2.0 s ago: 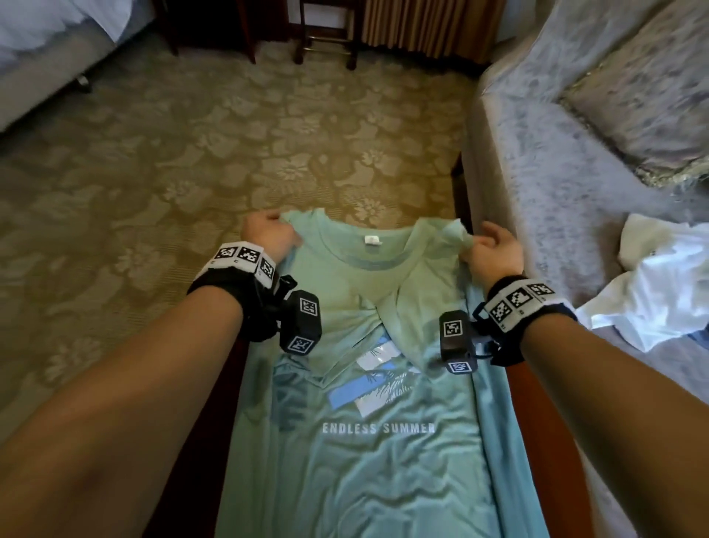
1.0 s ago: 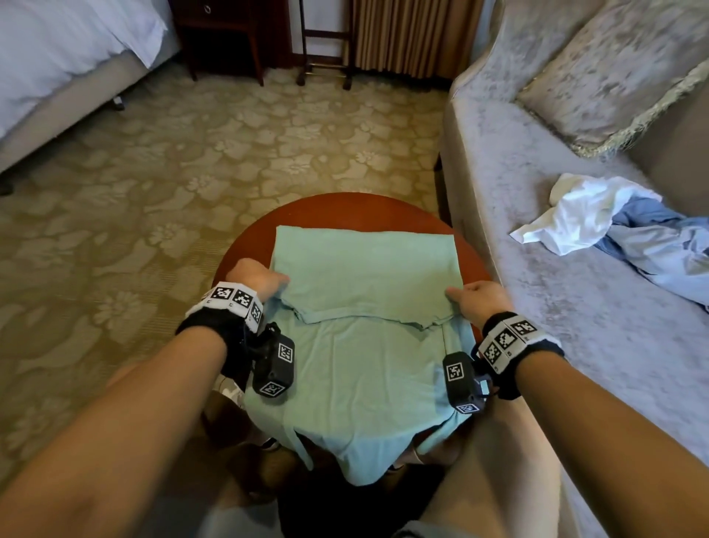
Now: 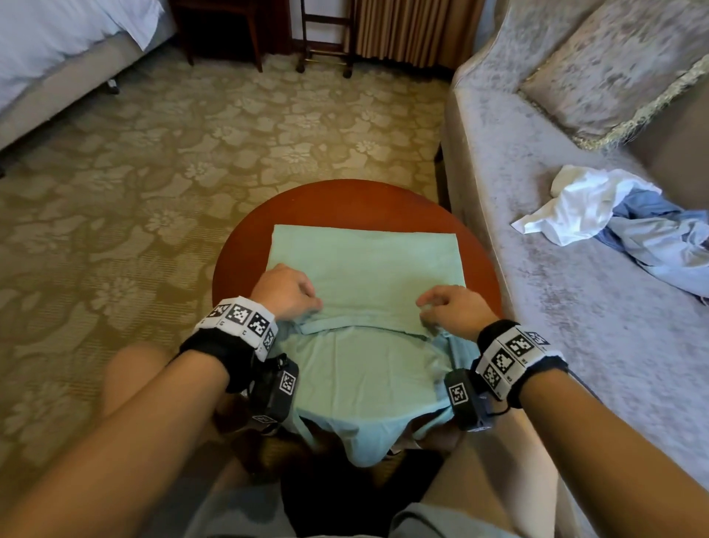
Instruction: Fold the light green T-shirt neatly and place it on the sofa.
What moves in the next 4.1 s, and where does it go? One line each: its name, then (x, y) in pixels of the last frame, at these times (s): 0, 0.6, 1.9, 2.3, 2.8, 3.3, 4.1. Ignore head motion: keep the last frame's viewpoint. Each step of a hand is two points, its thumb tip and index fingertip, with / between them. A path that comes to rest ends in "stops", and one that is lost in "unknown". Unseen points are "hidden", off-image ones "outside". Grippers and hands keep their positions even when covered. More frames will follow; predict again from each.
light green T-shirt: (366, 327) (364, 296) (363, 279) (364, 283) (366, 272) (365, 342) (359, 317)
left hand: (325, 300)/(316, 298) (332, 267)/(316, 228) (283, 328)/(271, 316) (252, 368)/(300, 340) (276, 306)/(280, 300) (267, 280)/(273, 295) (267, 250)/(275, 259)
right hand: (427, 313)/(419, 306) (412, 267)/(402, 237) (449, 329)/(457, 325) (460, 358)/(433, 331) (463, 322)/(463, 299) (468, 293)/(457, 300) (446, 262)/(441, 268)

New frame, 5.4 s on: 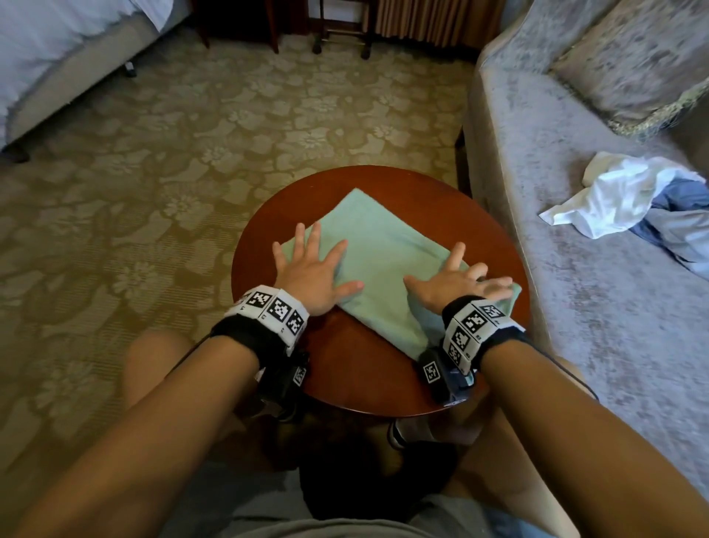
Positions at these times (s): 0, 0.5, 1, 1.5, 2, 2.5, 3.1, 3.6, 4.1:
light green T-shirt: (384, 264) (380, 283) (379, 285) (375, 290) (378, 300) (384, 250) (381, 271) stops
left hand: (365, 284)/(345, 240) (365, 325)/(348, 248) (382, 353)/(373, 277) (350, 244)/(314, 216) (329, 200)/(321, 207) (317, 224)/(326, 224) (330, 291)/(300, 271) (391, 272)/(381, 243) (326, 231)/(300, 221)
right hand: (407, 275)/(459, 246) (414, 281)/(417, 257) (435, 290)/(451, 285) (432, 270)/(447, 260) (419, 207)/(421, 212) (460, 236)/(446, 228) (430, 294)/(458, 277) (394, 265)/(399, 239) (450, 248)/(464, 254)

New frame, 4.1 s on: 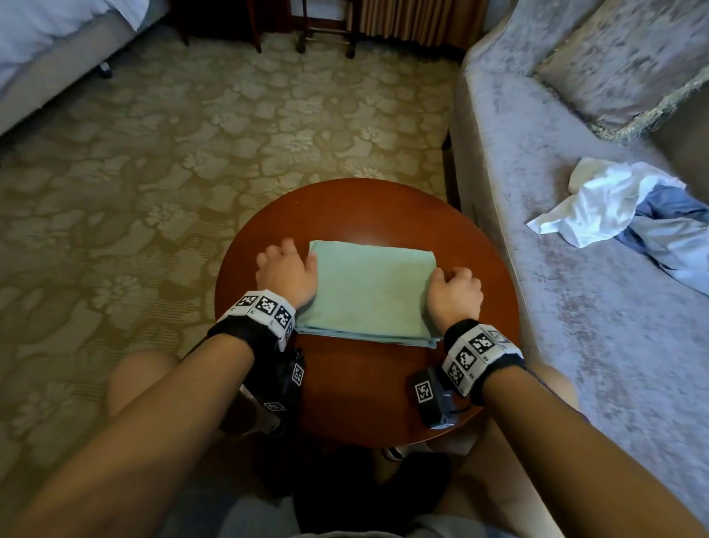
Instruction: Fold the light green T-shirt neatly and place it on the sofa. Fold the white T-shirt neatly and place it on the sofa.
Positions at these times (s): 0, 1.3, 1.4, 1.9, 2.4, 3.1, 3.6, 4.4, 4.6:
light green T-shirt: (369, 292) (584, 303) (701, 349) outside outside outside outside hidden hidden
left hand: (312, 253)/(285, 242) (534, 220)/(494, 225) (643, 241)/(592, 238) outside outside outside outside (668, 247)/(672, 235) (619, 248)/(628, 227)
right hand: (439, 268)/(453, 271) outside/(697, 348) outside unknown

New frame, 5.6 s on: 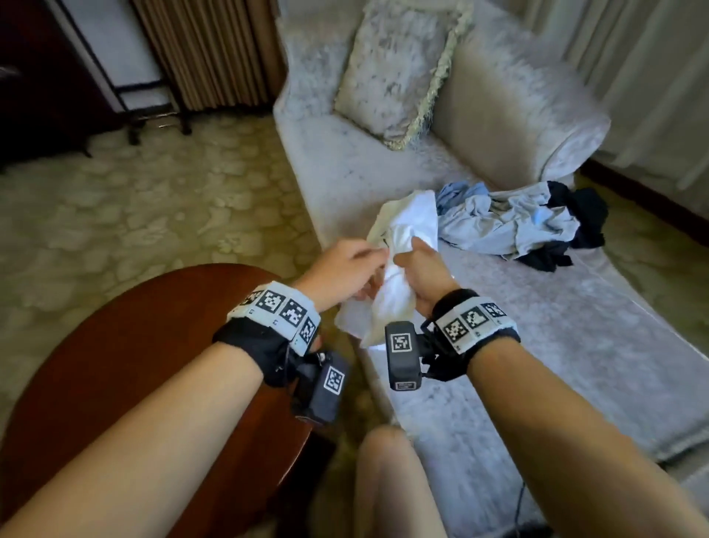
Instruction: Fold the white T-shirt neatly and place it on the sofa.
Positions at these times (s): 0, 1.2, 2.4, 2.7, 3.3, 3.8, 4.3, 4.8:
white T-shirt with chest logo: (397, 261) (219, 404) (257, 395) (245, 400) (237, 404) (251, 385) (251, 399) (255, 400)
left hand: (387, 253)/(389, 268) outside outside outside outside (56, 303)/(30, 276) (140, 385)/(95, 367) (141, 343)/(98, 325)
right hand: (388, 261)/(391, 246) (131, 371)/(3, 473) (238, 372)/(245, 374) (238, 391)/(230, 380) (252, 282)/(270, 286) (192, 276)/(196, 235) (198, 370)/(217, 324) (182, 332)/(207, 293)

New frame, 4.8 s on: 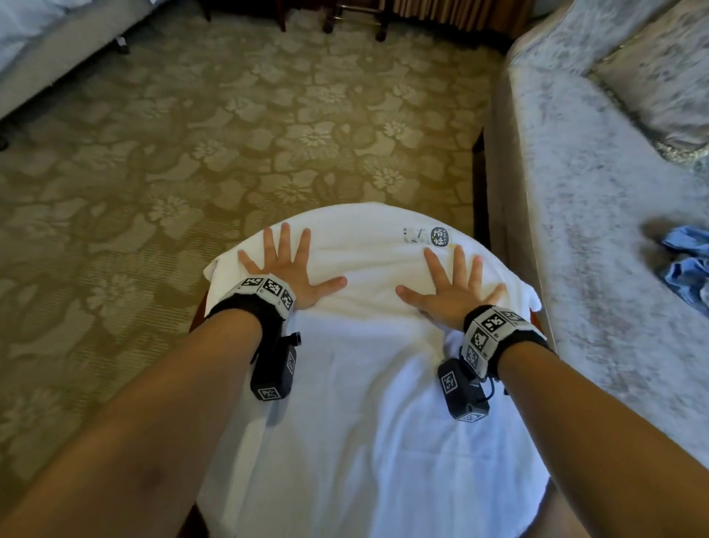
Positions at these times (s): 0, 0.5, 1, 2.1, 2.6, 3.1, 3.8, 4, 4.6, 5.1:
white T-shirt with chest logo: (368, 361) (369, 342) (369, 394) (342, 415) (365, 403) (359, 399) (381, 410) (370, 392) (374, 383) (395, 412)
left hand: (348, 279)/(306, 232) (349, 256)/(315, 213) (339, 370)/(300, 306) (267, 354)/(253, 315) (195, 305)/(203, 324) (177, 316)/(189, 322) (389, 335)/(367, 286) (447, 359)/(438, 323) (484, 394)/(466, 333) (444, 348)/(433, 294)
right hand: (395, 292)/(424, 253) (393, 264)/(421, 230) (397, 384)/(430, 328) (325, 368)/(358, 315) (252, 354)/(297, 294) (250, 351)/(296, 292) (455, 344)/(485, 308) (550, 378)/(568, 371) (561, 381)/(564, 402) (560, 350)/(560, 336)

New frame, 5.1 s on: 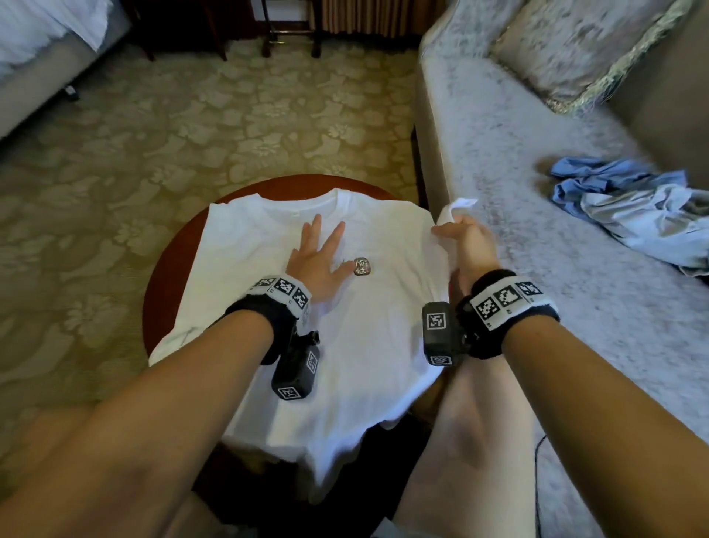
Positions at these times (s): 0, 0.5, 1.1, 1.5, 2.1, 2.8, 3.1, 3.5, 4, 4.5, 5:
white T-shirt with chest logo: (321, 316) (301, 326) (308, 314) (314, 285) (315, 300) (312, 306) (304, 305) (304, 304) (305, 307) (301, 311) (313, 314)
left hand: (354, 261)/(342, 223) (287, 293)/(274, 255) (311, 273)/(288, 233) (314, 225)/(292, 192) (310, 230)/(289, 201) (309, 281)/(292, 247) (232, 261)/(216, 236) (192, 309)/(175, 315) (148, 319)/(148, 331) (165, 336)/(152, 336) (239, 372)/(233, 339)
right hand: (430, 236)/(430, 227) (330, 282)/(325, 259) (311, 270)/(331, 235) (311, 219)/(330, 193) (319, 237)/(334, 205) (310, 278)/(333, 244) (305, 272)/(327, 238) (242, 308)/(253, 275) (269, 359)/(258, 296) (271, 359)/(274, 296) (289, 345)/(297, 301)

